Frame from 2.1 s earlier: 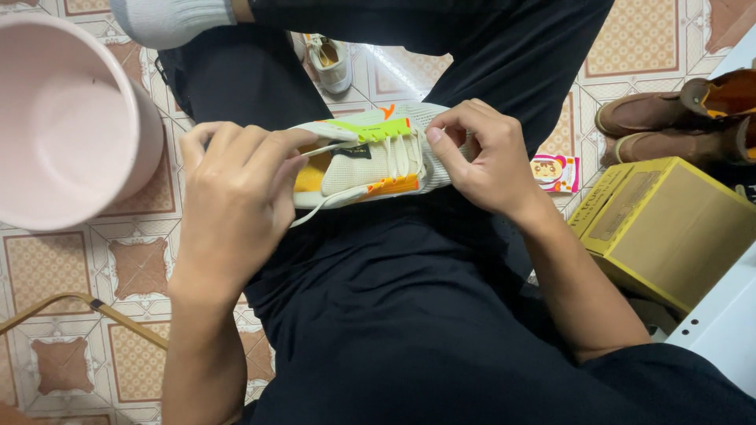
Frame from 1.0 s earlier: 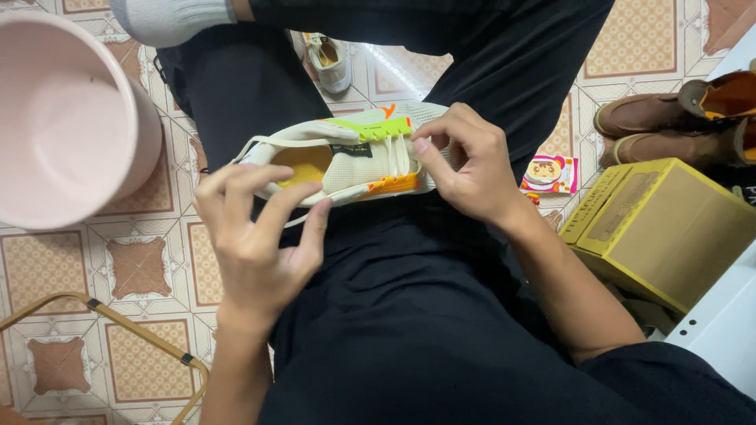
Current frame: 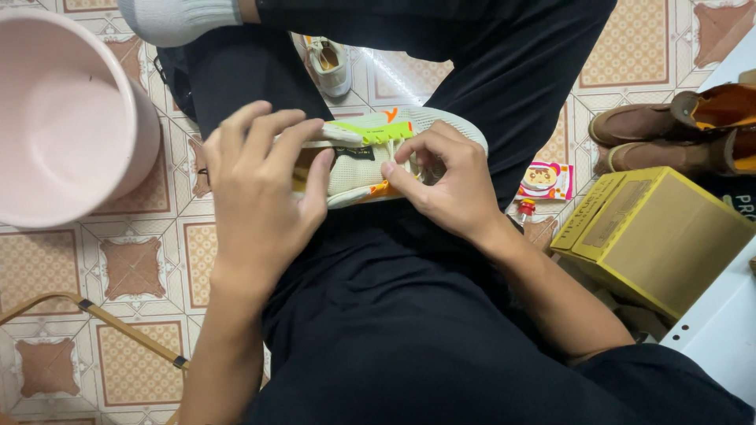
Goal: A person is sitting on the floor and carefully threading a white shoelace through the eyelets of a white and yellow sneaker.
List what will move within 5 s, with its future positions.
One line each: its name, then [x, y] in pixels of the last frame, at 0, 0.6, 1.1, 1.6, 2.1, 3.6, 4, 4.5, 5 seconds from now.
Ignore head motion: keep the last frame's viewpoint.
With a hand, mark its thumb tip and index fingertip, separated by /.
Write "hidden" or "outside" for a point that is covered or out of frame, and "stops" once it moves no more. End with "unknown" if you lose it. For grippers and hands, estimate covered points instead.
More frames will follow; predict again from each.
white shoelace: [391, 153] [392, 153] [392, 155] [391, 156] [391, 156] [392, 167] [403, 167] [398, 168] [393, 175]
left hand: [323, 154]/[318, 126] [290, 150]/[301, 143] [280, 135]/[287, 130] [281, 137]/[284, 133] [290, 137]/[288, 130] [367, 215]/[360, 199] [363, 216]/[353, 195] [328, 230]/[330, 216] [307, 243]/[319, 218]
right hand: [388, 168]/[400, 166] [395, 170]/[404, 168] [399, 171]/[402, 172] [401, 167]/[404, 172] [402, 162]/[400, 169] [398, 170]/[395, 174] [409, 179]/[410, 163] [418, 179]/[408, 170] [410, 185]/[399, 175]

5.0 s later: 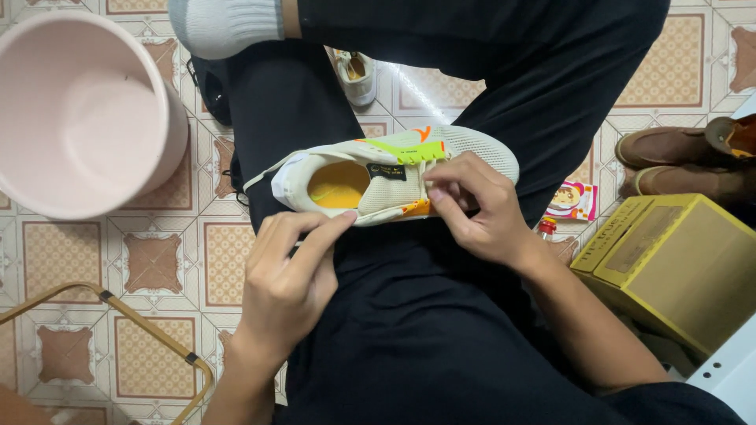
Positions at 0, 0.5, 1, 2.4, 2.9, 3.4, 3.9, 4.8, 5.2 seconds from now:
white sneaker with neon yellow and orange trim: [393, 178] [396, 176] [407, 170] [411, 183] [416, 184] [412, 188] [413, 184] [406, 186] [403, 187]
white shoelace: [423, 179] [418, 174] [326, 235] hidden hidden [503, 146] [431, 171] [426, 177] [426, 179]
left hand: [334, 239]/[349, 213] [340, 216]/[374, 177] [271, 259]/[268, 245] [265, 166]/[254, 135] [391, 162]/[396, 135] [386, 142]/[377, 143] [388, 134]/[386, 135] [384, 133]/[384, 138] [382, 131]/[381, 138]
right hand: [436, 192]/[427, 180] [425, 202]/[411, 189] [350, 225]/[348, 215] unknown

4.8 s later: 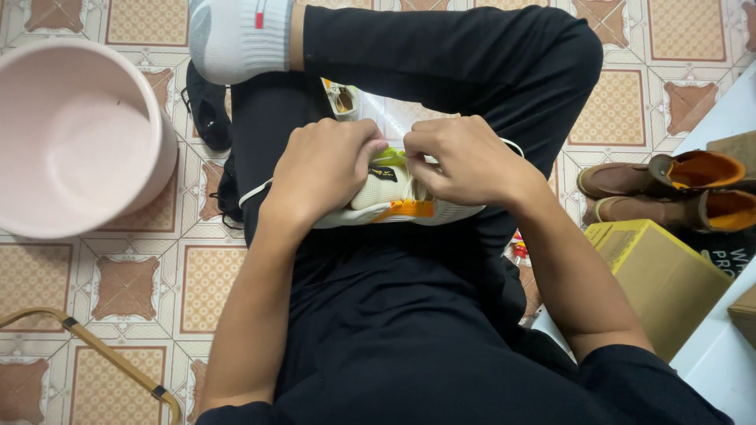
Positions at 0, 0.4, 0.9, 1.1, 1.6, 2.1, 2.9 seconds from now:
left hand: [373, 141]/[373, 148] [371, 139]/[370, 148] [370, 144]/[378, 138] [369, 144]/[378, 142] [368, 153]/[369, 154] [374, 153]/[370, 148] [375, 157]/[372, 155]
right hand: [414, 161]/[424, 168] [407, 157]/[415, 161] [400, 152]/[397, 151] [399, 153]/[392, 151] [393, 151]/[387, 150] [398, 151]/[397, 151] [396, 161]/[398, 158]

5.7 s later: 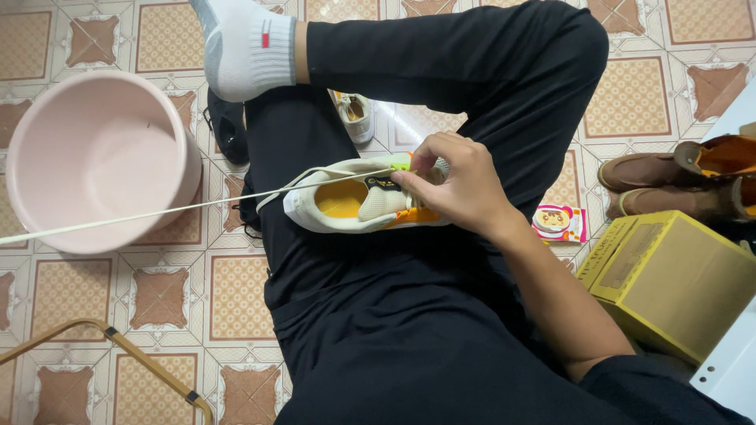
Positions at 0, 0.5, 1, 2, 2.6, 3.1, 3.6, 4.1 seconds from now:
white sneaker with neon yellow and orange trim: [387, 195] [392, 189] [395, 187] [399, 186] [397, 188] [404, 190] [414, 186] [415, 188]
white shoelace: hidden hidden [368, 188] [404, 186] [401, 186] [383, 184] [365, 228] [376, 204]
right hand: [398, 179]/[415, 174] [410, 162]/[404, 161] [422, 171]/[414, 163] [419, 174]/[414, 166] [417, 170]/[408, 164] [418, 173]/[411, 170] [404, 205]/[394, 193] [332, 308]/[340, 303]

